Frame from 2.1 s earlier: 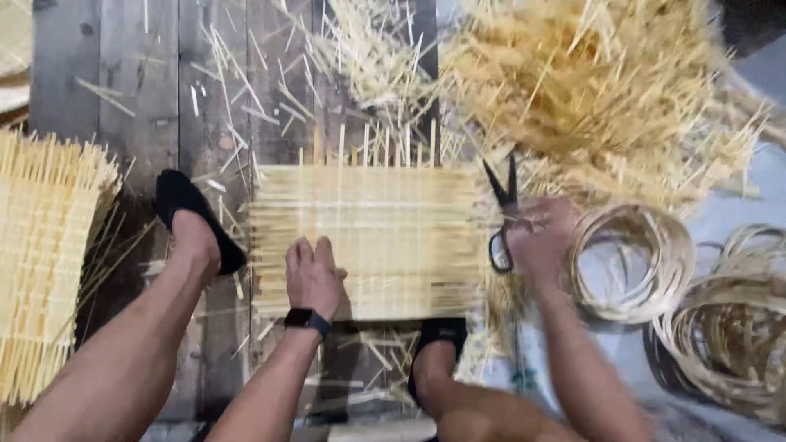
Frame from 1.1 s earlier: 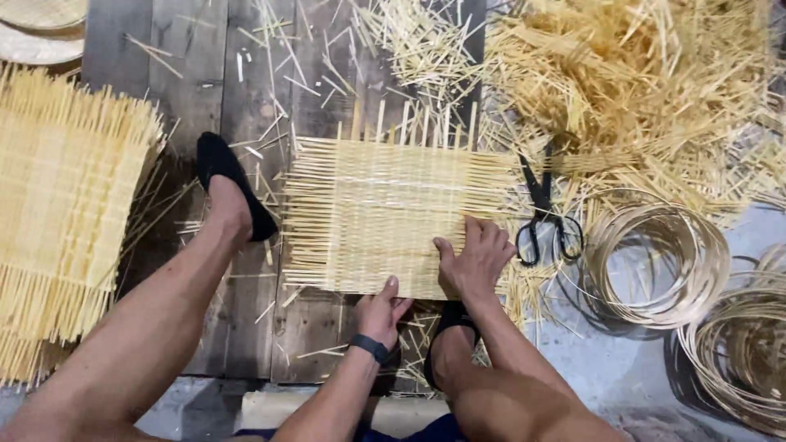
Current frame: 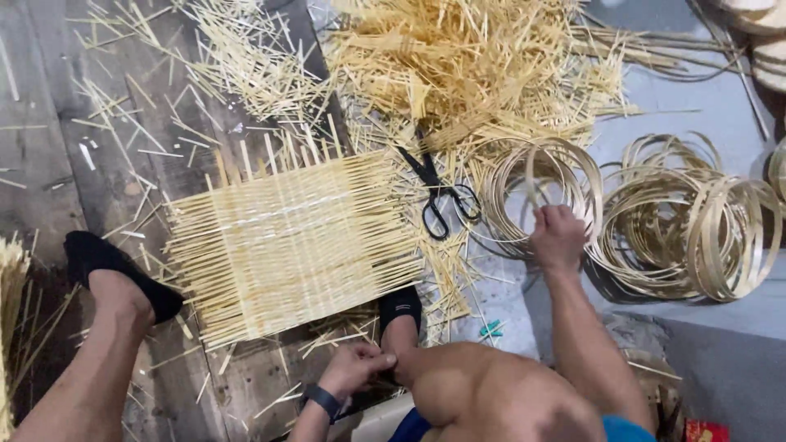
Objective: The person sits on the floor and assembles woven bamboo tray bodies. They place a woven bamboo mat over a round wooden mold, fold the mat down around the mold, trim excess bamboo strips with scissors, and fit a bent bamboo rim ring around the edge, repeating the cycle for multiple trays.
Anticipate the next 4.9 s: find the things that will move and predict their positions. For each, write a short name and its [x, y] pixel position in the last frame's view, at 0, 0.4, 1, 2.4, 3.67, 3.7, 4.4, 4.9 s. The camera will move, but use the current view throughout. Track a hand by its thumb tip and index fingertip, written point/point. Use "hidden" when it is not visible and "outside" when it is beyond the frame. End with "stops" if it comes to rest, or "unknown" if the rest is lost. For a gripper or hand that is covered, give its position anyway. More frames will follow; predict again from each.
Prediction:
bamboo rim ring: [562, 196] [409, 100] [249, 175] [268, 234] [277, 234] [275, 236] [282, 235] [296, 243]
left hand: [385, 350]/[381, 353] [281, 195]/[308, 176] [160, 218]/[179, 206] [130, 245]/[164, 268] [203, 246]/[197, 240] [203, 249]/[197, 242] [220, 254]/[212, 252] [236, 260]/[227, 256]
right hand: [535, 210]/[541, 213] [546, 109]/[533, 143] [294, 280]/[282, 262] [392, 164]/[363, 184] [335, 203]/[334, 186] [333, 205]/[332, 187] [336, 209]/[341, 203] [345, 212]/[350, 205]

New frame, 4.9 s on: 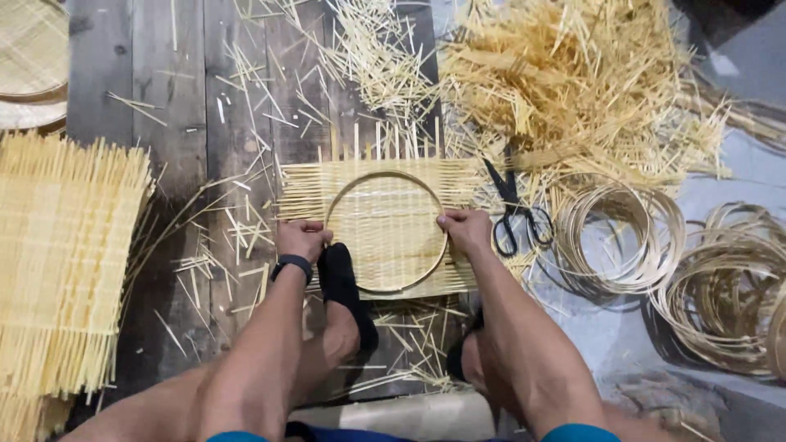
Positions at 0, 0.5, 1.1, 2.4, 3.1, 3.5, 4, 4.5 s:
woven bamboo mat: [383, 227] [383, 227] [383, 190] [386, 203] [376, 210] [364, 195] [343, 208] [340, 180]
bamboo rim ring: [386, 232] [382, 237] [390, 225] [383, 232] [374, 236] [362, 225] [348, 237] [339, 191]
left hand: [328, 231]/[320, 226] [322, 234]/[315, 232] [382, 169]/[379, 164] [378, 173]/[378, 175] [365, 167]/[358, 183] [342, 158]/[333, 150] [305, 182]/[302, 200] [328, 168]/[295, 153]
right hand: [440, 216]/[445, 211] [437, 223]/[440, 220] [362, 283]/[359, 237] [388, 185]/[387, 166] [403, 168]/[405, 177] [351, 140]/[344, 152] [306, 165]/[333, 164] [484, 197]/[496, 204]

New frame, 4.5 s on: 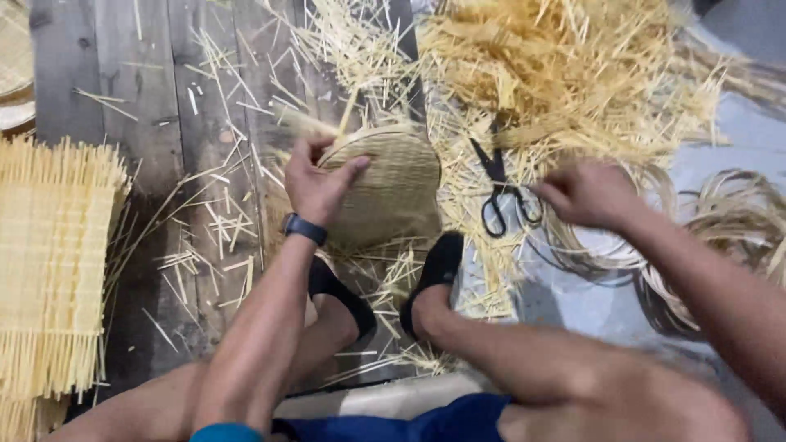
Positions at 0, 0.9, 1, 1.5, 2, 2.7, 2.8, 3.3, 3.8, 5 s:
woven bamboo mat: [381, 187] [405, 187] [411, 184] [412, 198] [418, 203] [413, 204] [412, 208] [412, 200] [412, 213] [407, 208]
bamboo rim ring: [378, 187] [405, 187] [411, 184] [413, 198] [418, 203] [413, 204] [412, 208] [412, 200] [412, 213] [407, 208]
black scissors: [502, 187] [538, 206] [546, 209] [496, 203] [487, 186] [491, 189] [490, 193] [476, 184] [454, 184] [465, 183]
round wooden mold: hidden [405, 185] [410, 182] [410, 197] [416, 205] [413, 203] [412, 207] [412, 200] [412, 212] [408, 208]
left hand: [367, 164]/[334, 149] [422, 200]/[417, 159] [431, 195]/[415, 154] [444, 202]/[403, 175] [436, 213]/[408, 169] [422, 232]/[424, 190] [420, 229]/[424, 189] [445, 222]/[427, 184] [434, 248]/[436, 209] [417, 238]/[405, 175]
right hand: [532, 190]/[545, 196] [538, 239]/[548, 231] [540, 241]/[550, 237] [504, 234]/[530, 221] [499, 206]/[524, 195] [504, 210]/[515, 191] [497, 208]/[513, 185] [485, 191]/[501, 180] [484, 211]/[500, 186] [496, 200]/[510, 192]

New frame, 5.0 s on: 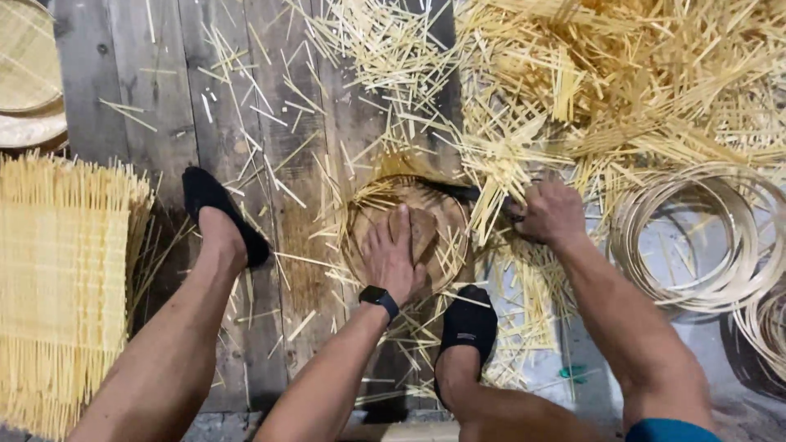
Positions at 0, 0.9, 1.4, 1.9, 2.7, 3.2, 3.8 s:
woven bamboo mat: [405, 238] [403, 240] [402, 248] [404, 249] [402, 257] [405, 266] [407, 276]
bamboo rim ring: [405, 238] [403, 240] [402, 248] [404, 249] [402, 257] [405, 266] [407, 276]
black scissors: [476, 196] [504, 206] [505, 210] [471, 202] [479, 196] [530, 189] [539, 200]
round wooden mold: [407, 238] [403, 240] [402, 248] [404, 249] [402, 256] [405, 266] [410, 275]
left hand: [420, 268]/[399, 204] [440, 269]/[418, 211] [442, 276]/[430, 230] [432, 283]/[438, 249] [410, 291]/[423, 284] [418, 218]/[409, 198] [439, 218]/[427, 214]
right hand: [514, 213]/[532, 203] [522, 205]/[528, 200] [526, 202]/[529, 204] [510, 201]/[512, 191] [518, 213]/[524, 207] [525, 229]/[558, 199] [460, 260]/[466, 262]

